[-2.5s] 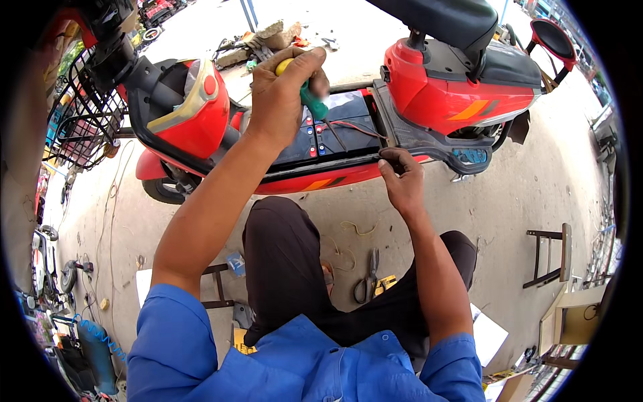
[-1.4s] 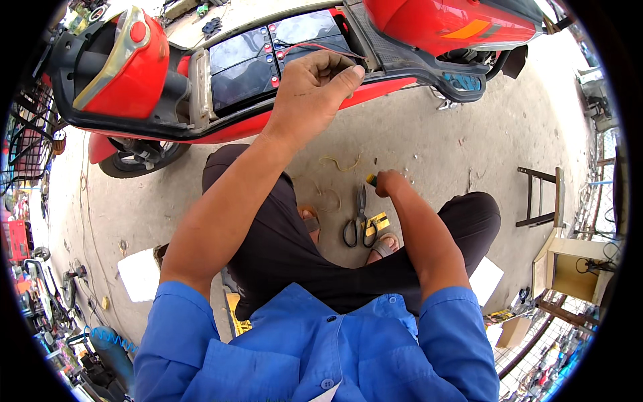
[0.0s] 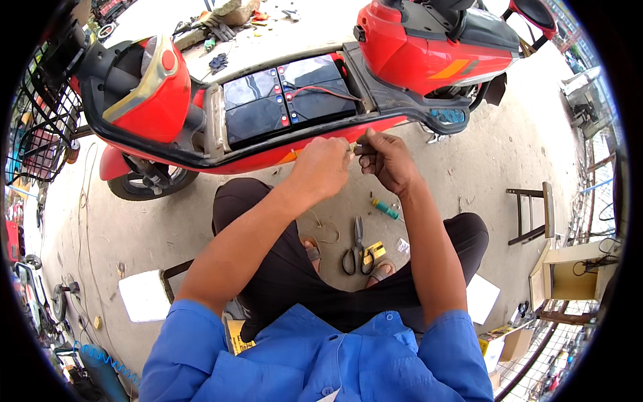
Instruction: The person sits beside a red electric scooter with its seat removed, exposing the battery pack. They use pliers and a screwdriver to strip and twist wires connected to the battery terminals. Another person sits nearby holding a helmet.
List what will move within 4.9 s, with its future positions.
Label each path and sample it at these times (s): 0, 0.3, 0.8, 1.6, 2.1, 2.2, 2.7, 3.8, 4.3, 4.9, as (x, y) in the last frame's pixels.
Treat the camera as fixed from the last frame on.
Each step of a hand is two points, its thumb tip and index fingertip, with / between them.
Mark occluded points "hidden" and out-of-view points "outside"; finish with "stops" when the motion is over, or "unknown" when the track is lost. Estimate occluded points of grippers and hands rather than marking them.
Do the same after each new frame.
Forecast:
large black scissors: (358, 245) (357, 251) (355, 252) (379, 197) (389, 173) (392, 174) (423, 163) (379, 182) (380, 191) (387, 188)
short yellow wire: (352, 148) (349, 144) hidden hidden hidden hidden (370, 146) hidden hidden (368, 167)
left hand: (350, 157)/(343, 155) (350, 144)/(345, 150) (358, 142)/(358, 146) (368, 191)/(365, 193) (373, 169)/(375, 174) (374, 172)/(377, 175) (365, 148)/(367, 156) (367, 162)/(369, 170) (370, 165)/(370, 174) (368, 157)/(371, 161)
right hand: (363, 145)/(359, 151) (360, 231)/(362, 230) (347, 232)/(350, 229) (394, 164)/(382, 171) (396, 199)/(365, 188) (388, 202)/(367, 190) (389, 189)/(398, 169) (358, 200)/(376, 189) (371, 213)/(376, 202) (370, 210)/(376, 197)

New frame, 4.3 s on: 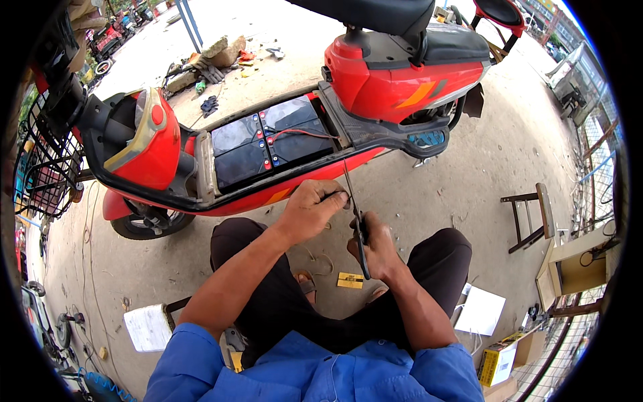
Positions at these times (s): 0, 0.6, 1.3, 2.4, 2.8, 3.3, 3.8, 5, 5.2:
short yellow wire: hidden (339, 199) (341, 198) (332, 220) (329, 224) (325, 221) (340, 191) (323, 225) (324, 226)
left hand: (345, 196)/(346, 204) (342, 189)/(346, 192) (345, 198)/(347, 198) (345, 193)/(351, 192) (345, 194)/(351, 195) (346, 189)/(342, 191) (347, 189)/(345, 188) (347, 193)/(354, 195) (346, 192)/(353, 196)
right hand: (354, 240)/(358, 229) (352, 237)/(358, 225) (353, 236)/(368, 220) (355, 235)/(370, 216) (355, 234)/(372, 216) (352, 238)/(358, 229) (351, 235)/(358, 227) (354, 232)/(369, 220) (354, 232)/(370, 221)

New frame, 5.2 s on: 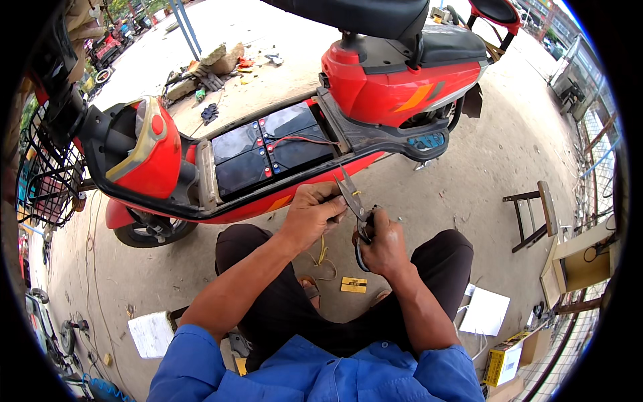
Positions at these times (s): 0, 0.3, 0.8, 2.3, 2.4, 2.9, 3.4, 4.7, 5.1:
large black scissors: (362, 218) (361, 219) (361, 221) (358, 221) (358, 222) (358, 220) (358, 217) (388, 203) (386, 202)
short yellow wire: (325, 232) (324, 233) (325, 233) (346, 200) (346, 201) (342, 204) (343, 204) (326, 227) (324, 225)
left hand: (346, 198)/(353, 201) (346, 199)/(351, 204) (348, 199)/(354, 204) (361, 227)/(356, 208) (361, 227)/(355, 211) (364, 223)/(340, 220) (365, 224)/(330, 219) (337, 186)/(305, 199) (330, 176)/(308, 193)
right hand: (356, 237)/(371, 226) (353, 237)/(371, 226) (353, 240)/(370, 229) (349, 244)/(355, 234) (348, 246)/(353, 236) (347, 250)/(351, 238) (347, 250)/(349, 238) (370, 218)/(368, 214) (355, 230)/(362, 220)

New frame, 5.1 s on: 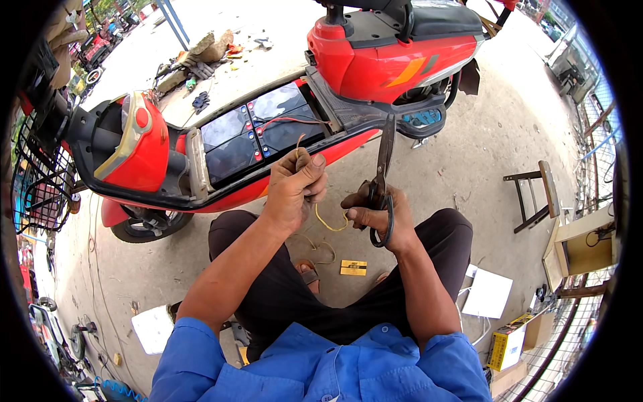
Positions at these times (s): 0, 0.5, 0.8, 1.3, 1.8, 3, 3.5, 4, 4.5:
large black scissors: (381, 182) (381, 182) (388, 180) (388, 183) (396, 178) (354, 209) (364, 204) (361, 202) (359, 202)
short yellow wire: (316, 208) (325, 196) (329, 189) (345, 196) (336, 192) (336, 187) (341, 179) stops
left hand: (319, 156)/(297, 175) (312, 155)/(321, 160) (336, 175)/(329, 153) (359, 205)/(349, 201) (348, 197)/(348, 192) (347, 189)/(344, 193) (343, 180)/(352, 181) (344, 182)/(349, 180) (343, 186)/(348, 179)
right hand: (350, 212)/(357, 201) (355, 203)/(363, 199) (360, 195)/(369, 193) (363, 192)/(374, 190) (363, 192)/(372, 188) (337, 239)/(338, 230) (343, 227)/(346, 215) (347, 229)/(353, 208) (354, 225)/(366, 208)

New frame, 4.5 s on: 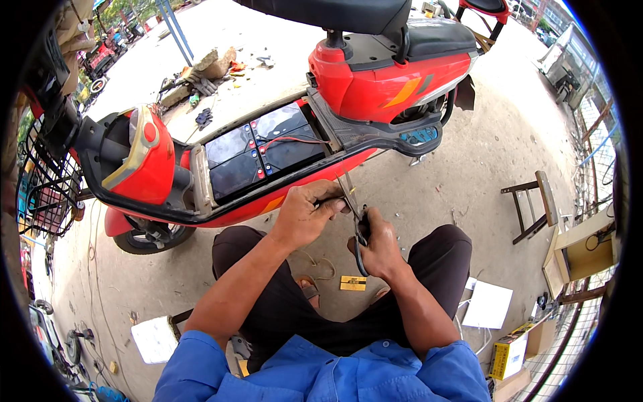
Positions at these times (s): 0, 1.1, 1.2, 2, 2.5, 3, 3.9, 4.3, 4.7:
short yellow wire: (340, 198) (345, 197) (345, 197) (348, 198) (322, 226) (332, 206) (312, 249) (310, 255) (340, 201)
left hand: (342, 203)/(347, 197) (342, 201)/(351, 201) (342, 200)/(351, 201) (343, 202)/(346, 200) (343, 200)/(347, 200) (341, 197)/(337, 195) (343, 202)/(348, 201) (339, 203)/(346, 206) (358, 213)/(354, 202)
right hand: (354, 240)/(365, 224) (351, 241)/(364, 224) (351, 241)/(364, 224) (354, 236)/(369, 214) (354, 238)/(368, 219) (351, 251)/(349, 237) (358, 237)/(371, 219) (355, 237)/(368, 220) (350, 243)/(359, 230)

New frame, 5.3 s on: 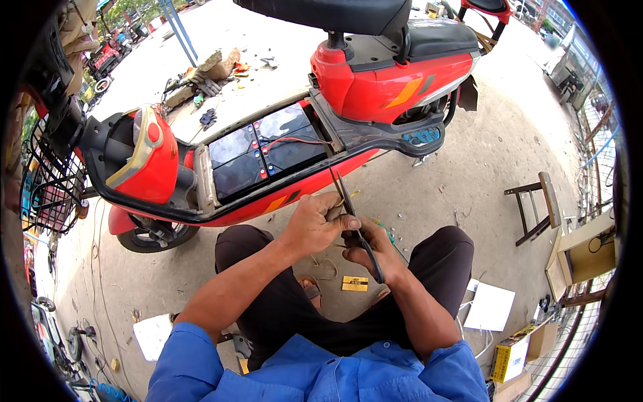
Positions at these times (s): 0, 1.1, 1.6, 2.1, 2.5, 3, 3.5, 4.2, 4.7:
large black scissors: (355, 220) (352, 223) (403, 197) (357, 220) (361, 215) stops
short yellow wire: (339, 205) (337, 207) (343, 188) (332, 183) (320, 204) (323, 203) (322, 204) (322, 205) (314, 212)
left hand: (360, 224)/(338, 217) (360, 226)/(324, 222) (347, 201)/(339, 210) (335, 187)/(341, 192) (341, 194)/(344, 195) (342, 195)/(343, 194) (339, 202)/(339, 202) (346, 200)/(345, 199) (369, 232)/(344, 215)
right hand: (347, 254)/(351, 240) (342, 258)/(340, 240) (384, 221)/(387, 203) (355, 248)/(358, 231) (354, 246)/(353, 230) (353, 251)/(350, 234) (357, 238)/(372, 226) (353, 250)/(354, 233) (352, 252)/(351, 238)

